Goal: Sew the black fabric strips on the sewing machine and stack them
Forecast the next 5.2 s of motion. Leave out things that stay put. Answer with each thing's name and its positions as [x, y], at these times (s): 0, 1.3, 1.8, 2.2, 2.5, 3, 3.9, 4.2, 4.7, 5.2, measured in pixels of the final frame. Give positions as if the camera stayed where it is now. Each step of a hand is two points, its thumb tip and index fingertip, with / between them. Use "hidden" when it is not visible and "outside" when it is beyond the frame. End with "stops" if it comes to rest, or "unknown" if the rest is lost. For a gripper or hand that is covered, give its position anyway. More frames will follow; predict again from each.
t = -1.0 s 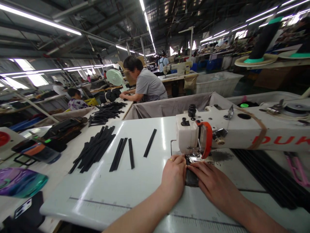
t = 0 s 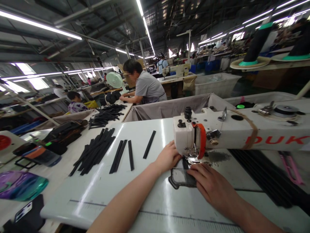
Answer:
black fabric strip: [185, 162] [191, 189] [191, 184] [188, 172] [188, 167] [186, 164] [185, 161] [170, 141] [146, 150] [146, 150]
left hand: [180, 154]/[183, 154] [186, 175]/[190, 174] [186, 172]/[190, 169] [187, 173]/[190, 170] [187, 173]/[191, 168] [185, 172]/[191, 166] [179, 166]/[188, 163] [179, 157]/[181, 158] [193, 174]/[198, 176] [201, 180]/[201, 172]
right hand: [198, 178]/[187, 172] [197, 196]/[190, 178] [198, 190]/[192, 180] [198, 187]/[192, 186] [197, 179]/[188, 172] [195, 178]/[187, 168] [196, 179]/[187, 169] [237, 165]/[234, 164] [230, 174]/[227, 167] [236, 180]/[231, 182]

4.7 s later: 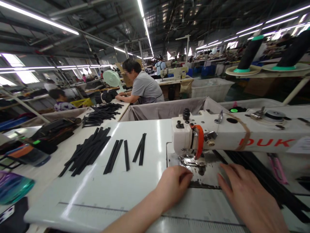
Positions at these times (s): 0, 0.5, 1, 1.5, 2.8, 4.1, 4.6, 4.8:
black fabric strip: [228, 168] [226, 171] [182, 199] [189, 191] [185, 177] [183, 164] stops
left hand: [188, 174]/[193, 176] [196, 180]/[196, 172] [175, 166]/[175, 164] [179, 168]/[184, 167] [180, 164]/[185, 167] [182, 167]/[186, 166] [181, 168]/[183, 162] [180, 168]/[184, 164]
right hand: [223, 174]/[221, 167] [228, 179]/[224, 182] [195, 191]/[178, 187] [196, 185]/[181, 175] [196, 181]/[184, 180] [195, 174]/[183, 167] stops

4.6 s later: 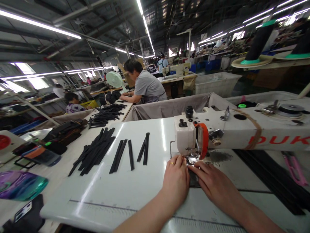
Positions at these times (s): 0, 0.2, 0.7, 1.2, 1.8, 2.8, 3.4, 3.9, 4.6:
black fabric strip: [187, 163] [188, 163] [183, 159] [187, 175] [192, 199] [197, 199] [190, 176] [188, 165] [187, 164]
left hand: [186, 168]/[189, 162] [186, 168]/[189, 164] [182, 157]/[186, 159] [184, 166]/[186, 171] [187, 174]/[190, 166] [188, 172]/[192, 168] [187, 169]/[192, 165] [187, 173]/[191, 175] [187, 169]/[191, 173]
right hand: [201, 175]/[189, 167] [201, 175]/[189, 167] [201, 175]/[189, 168] [193, 187]/[185, 175] [193, 182]/[187, 171] [196, 179]/[189, 171] [198, 185]/[193, 190] [198, 175]/[189, 172] [199, 174]/[189, 168]

